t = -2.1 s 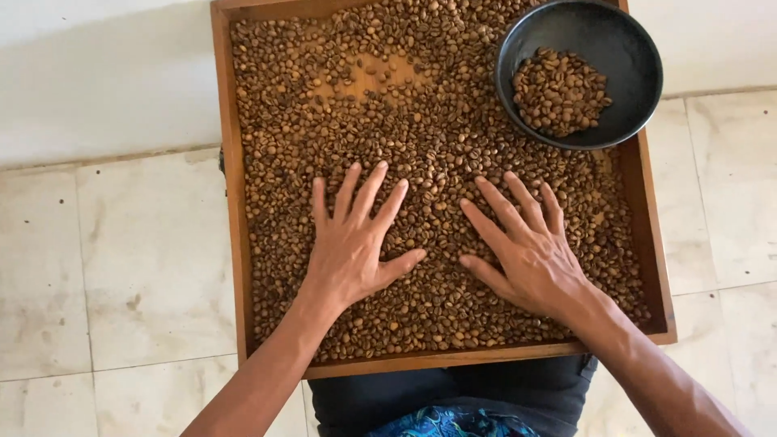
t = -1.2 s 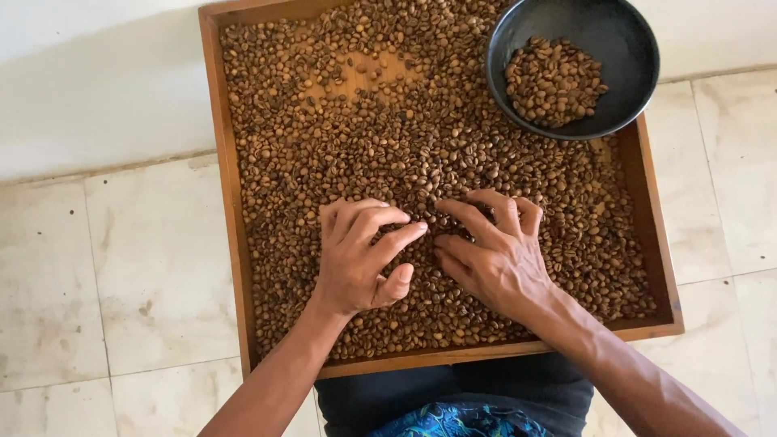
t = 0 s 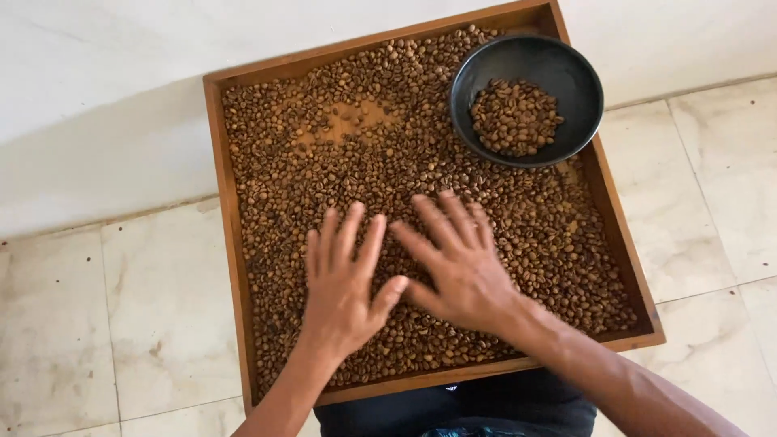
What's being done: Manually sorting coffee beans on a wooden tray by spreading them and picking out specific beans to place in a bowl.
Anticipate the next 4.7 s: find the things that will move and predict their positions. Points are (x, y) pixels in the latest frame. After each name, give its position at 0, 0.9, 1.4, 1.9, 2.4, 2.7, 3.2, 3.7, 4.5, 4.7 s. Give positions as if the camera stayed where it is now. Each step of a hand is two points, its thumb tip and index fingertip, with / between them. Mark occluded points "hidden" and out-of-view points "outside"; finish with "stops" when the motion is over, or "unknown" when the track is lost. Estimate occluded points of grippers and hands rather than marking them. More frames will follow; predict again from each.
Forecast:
loose roasted coffee beans: (413, 212) (389, 193) (393, 195) (376, 183) (374, 183) (371, 183) (369, 202) (369, 202) (389, 208) (391, 200)
left hand: (401, 278)/(381, 218) (400, 320)/(394, 240) (358, 227)/(360, 212) (346, 235)/(360, 202) (346, 269)/(367, 234) (345, 260)/(355, 238) (373, 252)/(382, 227) (365, 175)/(353, 142) (351, 204)/(351, 159) (342, 203)/(344, 162)
right hand: (401, 281)/(399, 226) (414, 309)/(390, 257) (441, 216)/(429, 202) (439, 255)/(426, 231) (406, 273)/(404, 261) (406, 273)/(402, 258) (429, 240)/(432, 227) (544, 192)/(538, 178) (400, 234)/(421, 180) (355, 272)/(351, 220)

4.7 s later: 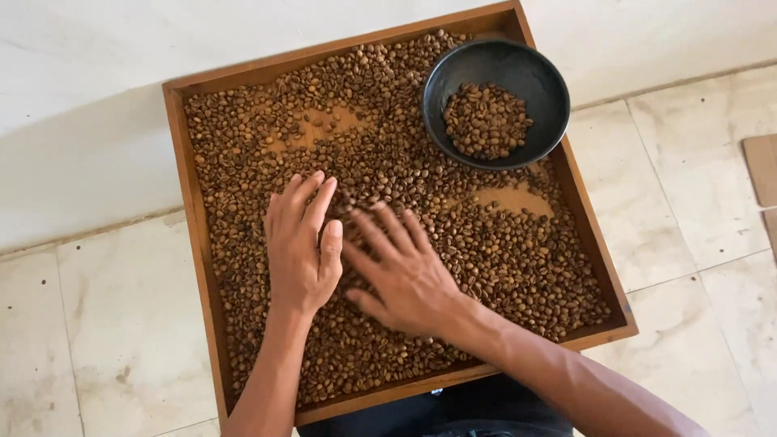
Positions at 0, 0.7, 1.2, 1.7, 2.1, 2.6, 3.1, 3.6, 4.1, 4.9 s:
left hand: (337, 223)/(336, 181) (272, 202)/(265, 173) (337, 209)/(330, 173) (390, 281)/(391, 249) (412, 307)/(402, 236) (352, 336)/(346, 277) (374, 369)/(368, 286) (357, 261)/(380, 241) (395, 248)/(387, 200) (397, 243)/(380, 190)
right hand: (351, 292)/(344, 239) (509, 221)/(517, 190) (421, 215)/(423, 179) (417, 274)/(405, 258) (424, 286)/(408, 245) (490, 293)/(472, 251) (467, 341)/(438, 266) (442, 250)/(412, 234) (395, 249)/(389, 199) (434, 256)/(422, 216)

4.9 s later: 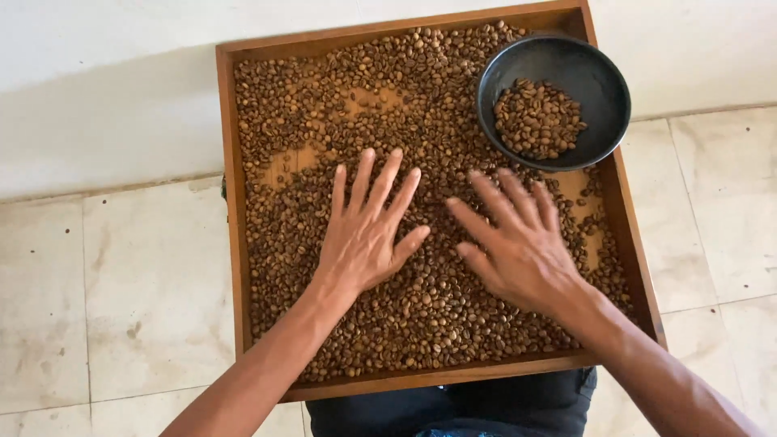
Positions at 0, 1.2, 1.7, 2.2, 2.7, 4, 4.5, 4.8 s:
loose roasted coffee beans: (419, 206) (403, 185) (414, 187) (404, 193) (414, 197) (414, 203) (398, 193) (411, 195)
left hand: (425, 227)/(413, 171) (370, 240)/(345, 188) (370, 285)/(343, 226) (428, 288)/(407, 226) (435, 279)/(410, 207) (419, 215)/(407, 156) (391, 220)/(400, 196) (394, 236)/(405, 238)
right hand: (462, 245)/(453, 203) (472, 252)/(469, 204) (444, 245)/(444, 194) (475, 267)/(468, 218) (466, 286)/(458, 234) (479, 241)/(475, 191) (453, 262)/(453, 219) (438, 253)/(442, 244)

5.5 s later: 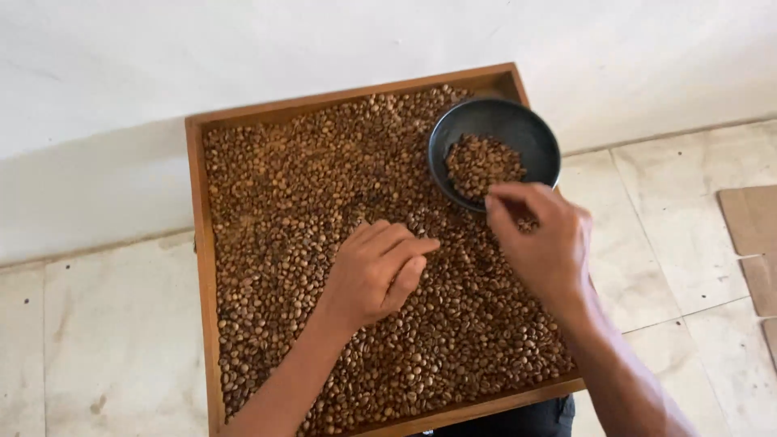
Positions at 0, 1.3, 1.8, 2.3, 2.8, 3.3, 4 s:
loose roasted coffee beans: (379, 255) (379, 255) (404, 226) (398, 218) (398, 218) (416, 212) (396, 205)
left hand: (418, 255)/(439, 245) (425, 251)/(432, 230) (443, 255)/(460, 230) (463, 254)/(483, 210) (406, 220)/(418, 176) (371, 206)/(380, 166) (351, 200)/(362, 160)
right hand: (493, 205)/(492, 193) (489, 230)/(479, 219) (483, 244)/(482, 239) (484, 243)/(483, 234) (525, 223)/(520, 207) (369, 295)/(367, 244) (412, 292)/(400, 249)

